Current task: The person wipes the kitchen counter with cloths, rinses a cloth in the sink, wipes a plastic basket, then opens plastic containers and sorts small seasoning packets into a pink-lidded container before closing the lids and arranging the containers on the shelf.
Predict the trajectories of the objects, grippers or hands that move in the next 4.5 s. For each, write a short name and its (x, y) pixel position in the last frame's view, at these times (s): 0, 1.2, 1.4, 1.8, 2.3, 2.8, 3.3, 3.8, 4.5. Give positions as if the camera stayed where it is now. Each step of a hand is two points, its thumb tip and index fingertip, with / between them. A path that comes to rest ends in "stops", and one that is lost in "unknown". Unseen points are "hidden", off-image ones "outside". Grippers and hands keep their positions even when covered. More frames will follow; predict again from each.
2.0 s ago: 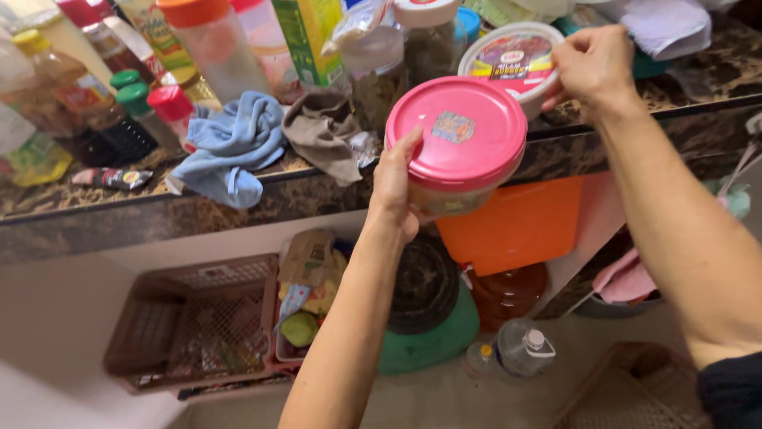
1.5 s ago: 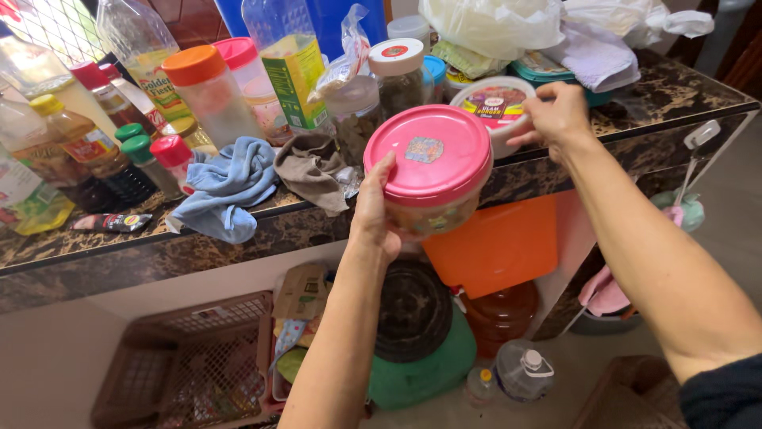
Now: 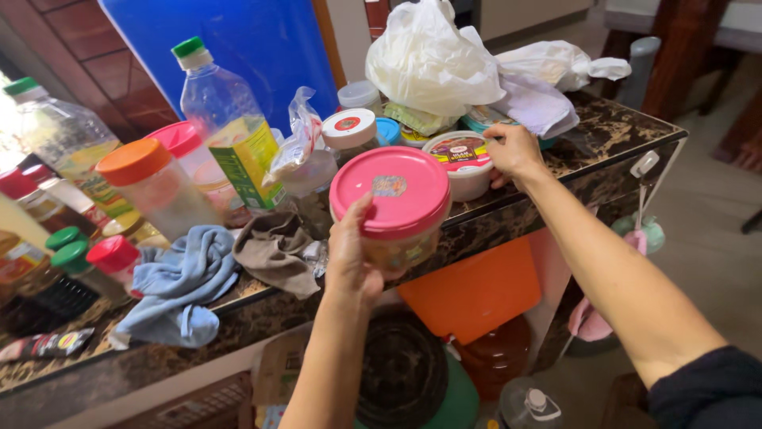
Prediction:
round container with pink lid: (391, 207) (415, 178) (413, 174) (414, 171) (407, 158) stops
white tub with colorful label: (460, 164) (482, 162) stops
clear plastic jar of seasoning packets: (388, 142) (388, 142) (388, 142) (388, 142) (375, 137) (378, 123) (370, 107) (372, 103) (379, 88)
blue round lid: (387, 130) (387, 130) (387, 130) (379, 123) (373, 120) (371, 100) (366, 80) (369, 74) (403, 66)
jar with white lid and red sticker: (352, 141) (357, 125) (342, 127) stops
left hand: (364, 195)/(370, 194) (372, 173)/(352, 193) (370, 164)/(354, 187) (373, 166)/(348, 182) (443, 160)/(371, 143) (444, 165)/(394, 151) (441, 166)/(391, 149) stops
right hand: (491, 148)/(483, 137) (381, 138)/(358, 102) (361, 138)/(347, 102) (402, 136)/(380, 120) (390, 131)/(375, 122) (390, 120)/(383, 102) (371, 102)/(380, 85) (369, 91)/(381, 82) (386, 50)/(394, 55)

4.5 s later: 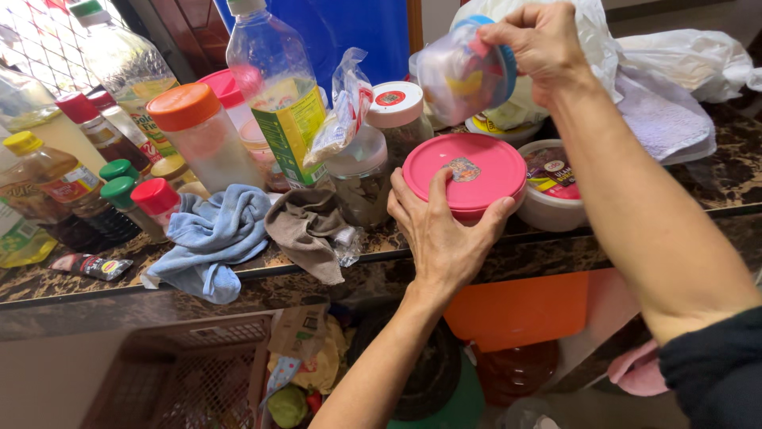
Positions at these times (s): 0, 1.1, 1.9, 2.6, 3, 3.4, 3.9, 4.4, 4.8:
round container with pink lid: (464, 185) (479, 195) (478, 193) (483, 208) stops
clear plastic jar of seasoning packets: (458, 79) (466, 167) (484, 152) (449, 135) (438, 160) (438, 150) (404, 181) (405, 212) (394, 252)
blue round lid: (497, 57) (474, 133) (505, 121) (504, 103) (485, 138) (485, 125) (430, 180) (431, 215) (488, 195)
left hand: (508, 205)/(446, 168) (512, 203)/(407, 160) (526, 205)/(412, 151) (426, 143)/(373, 100) (386, 162)/(374, 113) (405, 162)/(382, 111) (343, 174)/(412, 130) (332, 205)/(391, 171) (332, 244)/(387, 222)
right hand: (481, 33)/(488, 41) (484, 173)/(439, 88) (515, 159)/(459, 92) (490, 121)/(458, 43) (442, 116)/(434, 54) (452, 99)/(432, 49) (416, 203)/(406, 74) (455, 269)/(358, 124) (469, 236)/(443, 134)

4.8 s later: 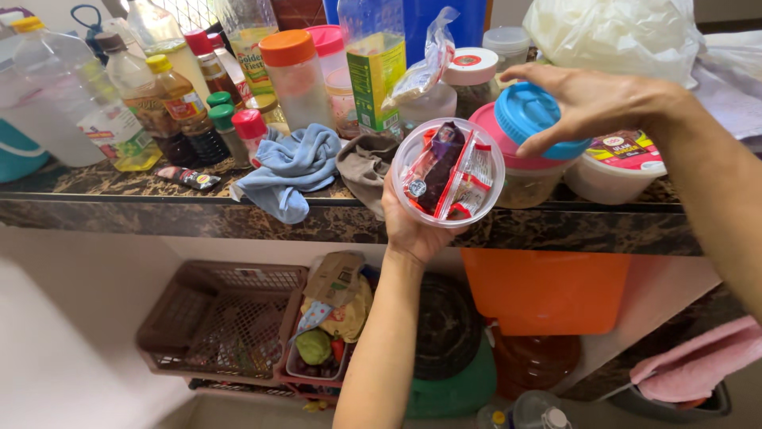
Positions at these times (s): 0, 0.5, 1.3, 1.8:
clear plastic jar of seasoning packets: (448, 173) (442, 175) (384, 178) (365, 183)
blue round lid: (539, 120) (521, 129) (437, 120) (437, 120)
left hand: (396, 160)/(445, 145) (388, 166)/(440, 153) (341, 150)/(380, 142) (323, 158)/(362, 151)
right hand: (516, 161)/(504, 77) (499, 150)/(492, 104) (398, 167)/(380, 123) (350, 197)/(303, 157)

